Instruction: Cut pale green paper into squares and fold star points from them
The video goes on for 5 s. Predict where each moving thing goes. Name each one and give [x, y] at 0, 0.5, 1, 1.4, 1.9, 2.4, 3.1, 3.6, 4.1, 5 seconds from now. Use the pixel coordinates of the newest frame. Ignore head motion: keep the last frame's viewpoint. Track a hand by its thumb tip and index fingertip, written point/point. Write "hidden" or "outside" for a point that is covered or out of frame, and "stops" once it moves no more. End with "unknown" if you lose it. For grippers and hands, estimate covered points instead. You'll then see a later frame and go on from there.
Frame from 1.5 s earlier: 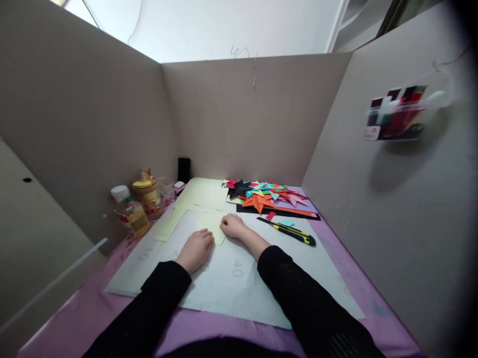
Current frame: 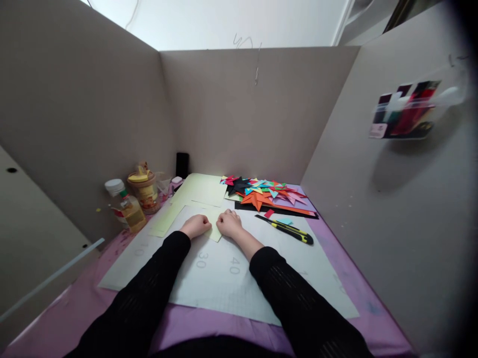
right hand: [220, 221]/[219, 223] [220, 221]/[219, 222] [220, 221]/[219, 223] [219, 222]/[219, 222] [218, 224]/[220, 221] [219, 226]/[217, 222] [224, 246]/[216, 244] [222, 227]/[217, 221] [220, 223]/[219, 225] [219, 222]/[218, 224]

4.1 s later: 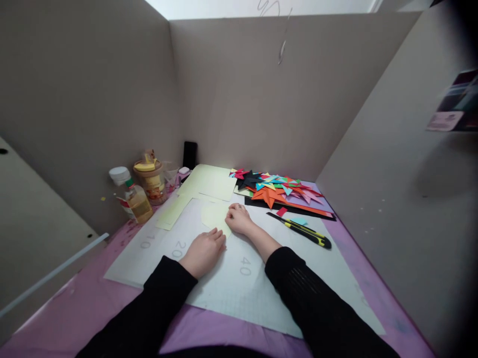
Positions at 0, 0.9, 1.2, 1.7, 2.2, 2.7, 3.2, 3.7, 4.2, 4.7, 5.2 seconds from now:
right hand: [228, 219]/[227, 220] [227, 217]/[226, 220] [227, 217]/[226, 219] [227, 217]/[226, 219] [226, 218]/[226, 219] [225, 219]/[227, 219] [224, 218]/[228, 213] [233, 231]/[222, 230] [231, 244]/[224, 245] [235, 242]/[225, 239] [246, 223]/[238, 222]

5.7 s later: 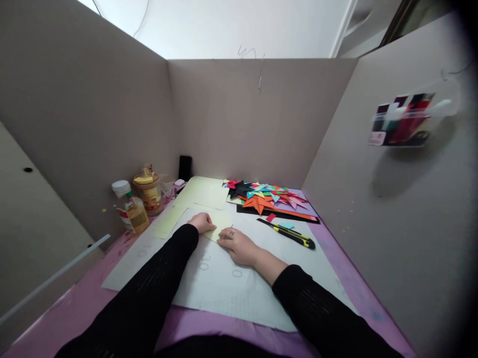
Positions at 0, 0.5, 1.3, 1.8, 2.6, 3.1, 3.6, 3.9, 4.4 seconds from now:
pale green folded paper square: [218, 226] [219, 224] [218, 224] [216, 226] [212, 222] [226, 225] [227, 230] [225, 231] [234, 212]
left hand: [216, 228]/[210, 226] [217, 234]/[213, 221] [207, 238]/[213, 222] [206, 246]/[207, 234] [208, 239]/[208, 221] [226, 221]/[223, 213] [221, 224]/[221, 221] [220, 224]/[219, 223] [234, 228]/[234, 222]
right hand: [227, 246]/[217, 244] [220, 247]/[218, 245] [222, 249]/[215, 247] [225, 250]/[215, 247] [223, 242]/[213, 235] [244, 222]/[243, 220] [245, 224]/[244, 221] [244, 222]/[242, 223] [246, 218]/[247, 216]

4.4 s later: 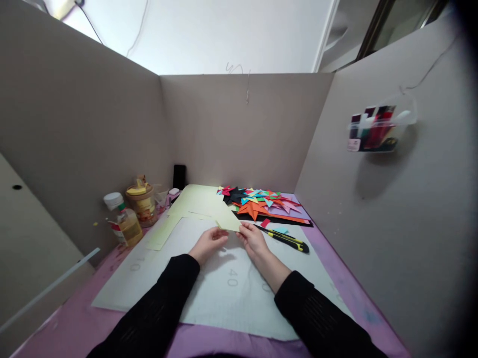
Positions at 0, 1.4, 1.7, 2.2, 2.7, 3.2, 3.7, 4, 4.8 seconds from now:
pale green folded paper square: [228, 220] [229, 227] [230, 227] [235, 232] [235, 225] [214, 226] [227, 229] stops
left hand: [228, 236]/[228, 230] [221, 229]/[221, 234] [228, 237]/[222, 246] [230, 241]/[224, 250] [219, 225]/[223, 231] [213, 226]/[212, 218] [215, 231]/[225, 227] [216, 232]/[225, 227] [213, 224]/[210, 214]
right hand: [239, 226]/[241, 223] [225, 239]/[223, 236] [229, 234]/[231, 238] [251, 215]/[254, 218] [241, 224]/[242, 222] [236, 239]/[227, 232] [235, 230]/[237, 220] [235, 232]/[237, 220] [245, 226]/[245, 222]

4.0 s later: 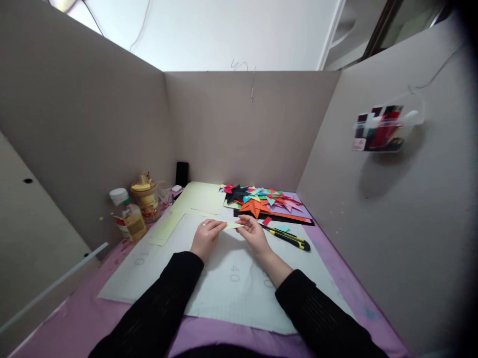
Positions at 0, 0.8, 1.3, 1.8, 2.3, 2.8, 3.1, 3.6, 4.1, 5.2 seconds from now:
pale green folded paper square: [230, 226] [229, 228] [225, 224] [225, 220] [225, 219] [225, 213] [229, 213] [228, 228] [225, 232] [225, 233]
left hand: [218, 228]/[228, 224] [216, 221]/[212, 211] [214, 222]/[214, 223] [211, 224]/[213, 221] [210, 225]/[211, 220] [215, 223]/[209, 228] [210, 219]/[206, 223] [222, 230]/[220, 232] stops
right hand: [237, 229]/[239, 218] [247, 223]/[247, 220] [243, 221]/[246, 225] [248, 222]/[247, 218] [246, 224]/[247, 219] [248, 220]/[250, 219] [252, 216]/[255, 216] [243, 228]/[242, 225] [243, 226]/[242, 223] [242, 230]/[240, 229]

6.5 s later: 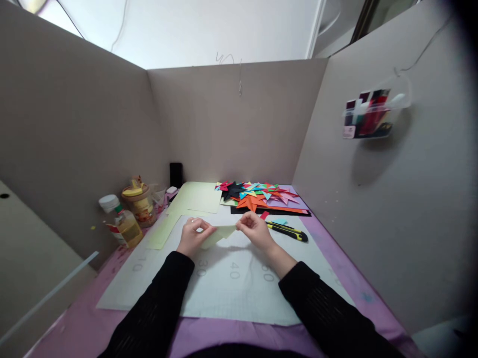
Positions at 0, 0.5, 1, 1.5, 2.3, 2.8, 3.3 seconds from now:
left hand: [215, 227]/[208, 234] [221, 228]/[223, 227] [220, 226]/[221, 228] [224, 230]/[224, 230] [218, 226]/[218, 226] [220, 227]/[219, 230] [221, 226]/[220, 231]
right hand: [238, 224]/[242, 223] [238, 225]/[238, 226] [240, 223]/[238, 222] [234, 228]/[232, 228] [239, 222]/[237, 222] [238, 223]/[237, 224] [236, 220]/[241, 230]

